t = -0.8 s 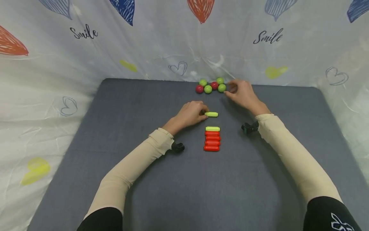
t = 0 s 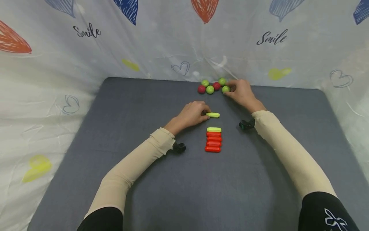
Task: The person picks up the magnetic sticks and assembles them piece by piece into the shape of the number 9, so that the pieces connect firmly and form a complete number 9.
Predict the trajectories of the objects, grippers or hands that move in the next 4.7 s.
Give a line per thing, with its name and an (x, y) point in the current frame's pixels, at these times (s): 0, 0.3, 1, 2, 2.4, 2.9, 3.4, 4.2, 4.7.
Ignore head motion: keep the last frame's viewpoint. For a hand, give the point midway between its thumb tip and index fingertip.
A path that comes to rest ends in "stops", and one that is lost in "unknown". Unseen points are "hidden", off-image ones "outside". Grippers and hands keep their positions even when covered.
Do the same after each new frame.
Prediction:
green magnetic ball: (225, 90) (229, 94) (227, 111) (225, 109) stops
red magnetic ball: (201, 89) (201, 89) (201, 89) (201, 89) (201, 89) (201, 89) (203, 90) (201, 91) (200, 100)
left hand: (209, 115) (209, 115) (210, 112) (210, 109) (209, 109) (199, 95) (202, 89) (200, 91) (200, 100)
right hand: (224, 88) (227, 94) (224, 110) (221, 109) stops

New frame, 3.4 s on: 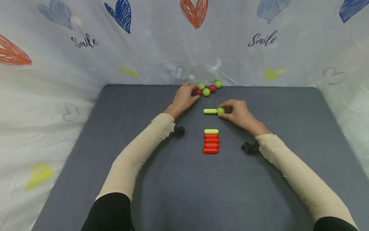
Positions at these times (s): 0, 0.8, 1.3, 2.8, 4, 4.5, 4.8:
red magnetic ball: (198, 92) (197, 94) (196, 103) (199, 106) stops
left hand: (198, 92) (196, 94) (195, 103) (199, 107) (212, 125) (212, 129) (212, 131)

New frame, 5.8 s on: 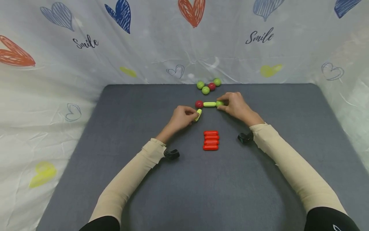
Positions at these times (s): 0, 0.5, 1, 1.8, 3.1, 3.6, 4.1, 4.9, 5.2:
green magnetic ball: (217, 82) (217, 82) (217, 82) (217, 82) (230, 82) (232, 109) (206, 120) (200, 119) (200, 119)
right hand: (216, 104) (216, 104) (216, 104) (219, 84) (230, 84) (232, 110) (205, 122) (200, 120) (200, 120)

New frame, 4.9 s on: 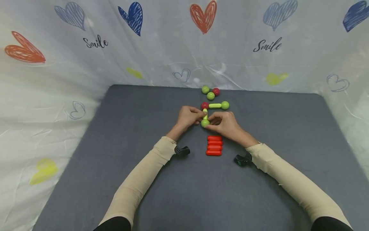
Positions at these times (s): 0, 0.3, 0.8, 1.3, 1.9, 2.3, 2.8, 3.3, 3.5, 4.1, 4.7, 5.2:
red magnetic stick: (214, 138) (214, 138) (214, 138) (214, 138) (214, 138) (214, 138) (214, 133) (214, 124) stops
left hand: (204, 113) (202, 113) (203, 122) stops
right hand: (205, 124) (205, 124) (205, 123) (210, 128) (213, 138) (212, 138) (213, 134) (212, 125) (212, 124) (214, 125) (221, 124) (220, 128)

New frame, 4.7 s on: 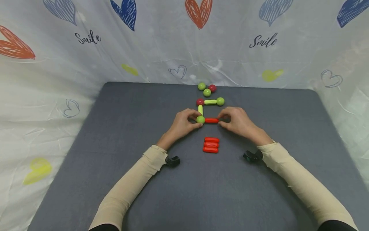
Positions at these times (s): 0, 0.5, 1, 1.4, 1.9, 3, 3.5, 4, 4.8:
red magnetic stick: (212, 140) (212, 140) (212, 140) (211, 140) (211, 141) (228, 119) (222, 112) stops
left hand: (201, 120) (201, 120) (200, 120) (201, 120) (202, 120) (202, 101) (203, 101) (202, 101) (199, 118)
right hand: (217, 121) (216, 125) (210, 133) (208, 141) (209, 142) (226, 118) (222, 111) stops

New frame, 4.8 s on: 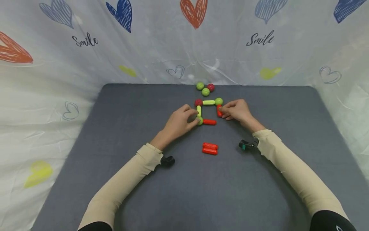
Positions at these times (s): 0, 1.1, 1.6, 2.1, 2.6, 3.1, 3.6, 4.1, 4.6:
red magnetic ball: (210, 87) (210, 87) (210, 87) (210, 87) (221, 85) (231, 101) (222, 117) (216, 122) (216, 121)
right hand: (219, 109) (221, 104) (216, 84) (209, 87) (219, 86) (230, 101) (221, 118) (215, 122) (215, 120)

